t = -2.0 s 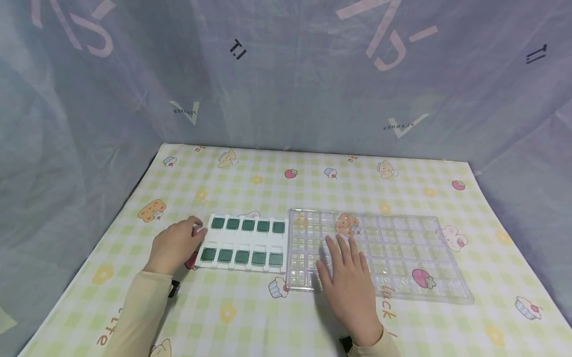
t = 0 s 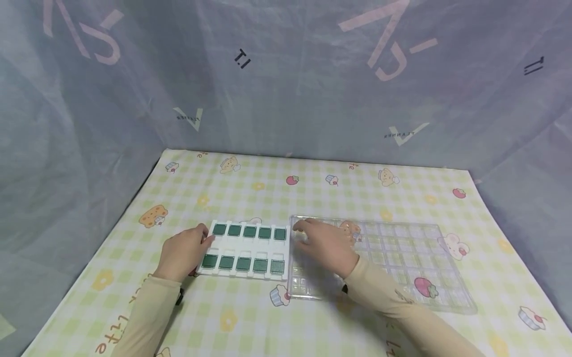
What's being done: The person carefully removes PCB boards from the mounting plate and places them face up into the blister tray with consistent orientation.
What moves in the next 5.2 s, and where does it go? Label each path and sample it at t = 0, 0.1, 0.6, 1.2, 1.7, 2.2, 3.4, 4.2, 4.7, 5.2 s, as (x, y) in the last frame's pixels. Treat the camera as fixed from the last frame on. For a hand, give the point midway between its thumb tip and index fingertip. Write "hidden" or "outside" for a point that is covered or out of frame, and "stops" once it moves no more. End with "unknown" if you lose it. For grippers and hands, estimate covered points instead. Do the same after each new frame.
small green square PCB: (281, 234) (281, 234) (280, 234) (280, 233) (279, 234) (281, 232) (300, 223) stops
right hand: (295, 236) (291, 235) (284, 235) (283, 236) (283, 236) (285, 234) (304, 226) stops

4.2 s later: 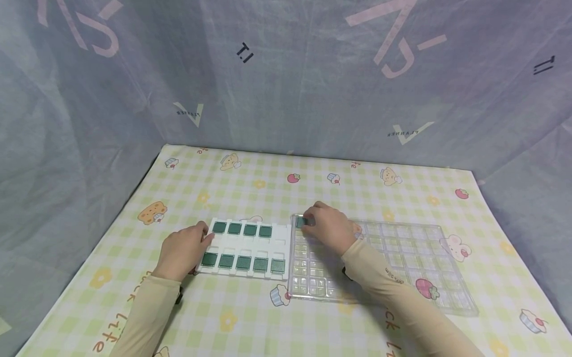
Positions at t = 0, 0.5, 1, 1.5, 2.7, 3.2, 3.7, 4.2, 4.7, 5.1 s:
right hand: (304, 225) (304, 225) (303, 225) (292, 244) (281, 268) stops

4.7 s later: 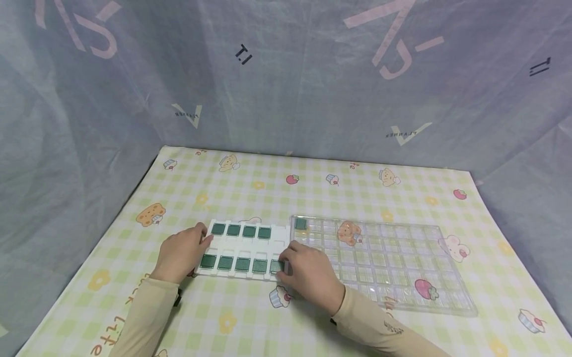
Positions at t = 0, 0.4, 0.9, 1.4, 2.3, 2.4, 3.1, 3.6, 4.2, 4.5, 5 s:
small green square PCB: (276, 267) (277, 265) (284, 259) (295, 249) (302, 241) stops
right hand: (281, 269) (281, 268) (289, 261) (298, 251) (304, 243) (304, 242) (302, 239) (302, 239) (302, 239) (301, 239) (290, 245)

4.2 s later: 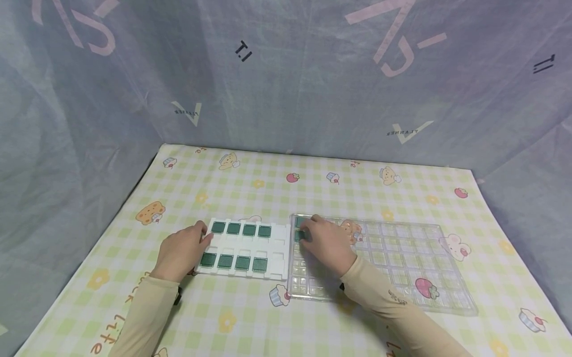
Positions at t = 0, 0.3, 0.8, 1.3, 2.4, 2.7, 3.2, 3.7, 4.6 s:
small green square PCB: (260, 264) (260, 264) (260, 264) (260, 264) (260, 265) (259, 264) (259, 264) (261, 263) (277, 249)
right hand: (302, 238) (301, 238) (290, 244) (271, 258) (263, 266) (263, 266) (264, 266) (266, 264) (282, 252)

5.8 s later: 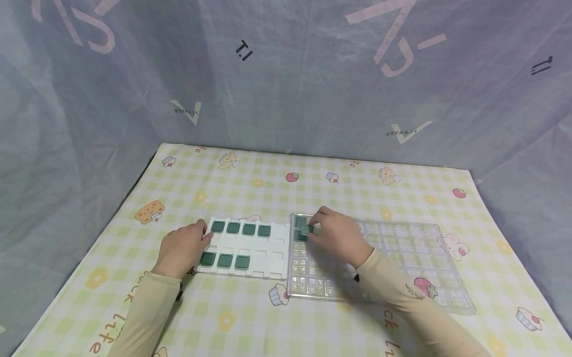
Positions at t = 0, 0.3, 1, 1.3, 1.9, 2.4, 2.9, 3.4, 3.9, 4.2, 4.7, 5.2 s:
small green square PCB: (307, 230) (311, 226) (315, 225) stops
right hand: (310, 232) (314, 230) (319, 228) (318, 229) (318, 227) (318, 226) (319, 225) (313, 223) (292, 226) (276, 230) (268, 232) (268, 231)

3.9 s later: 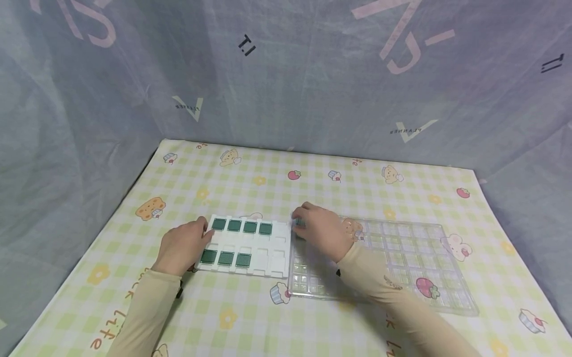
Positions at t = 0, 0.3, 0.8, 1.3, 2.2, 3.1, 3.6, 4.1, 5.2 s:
small green square PCB: (265, 228) (265, 228) (265, 229) (266, 230) (269, 230) (284, 231) (299, 233) (313, 235) (316, 236)
right hand: (294, 225) (278, 228) (269, 230) (270, 229) (273, 231) (288, 232) (303, 235) (317, 237) (320, 237)

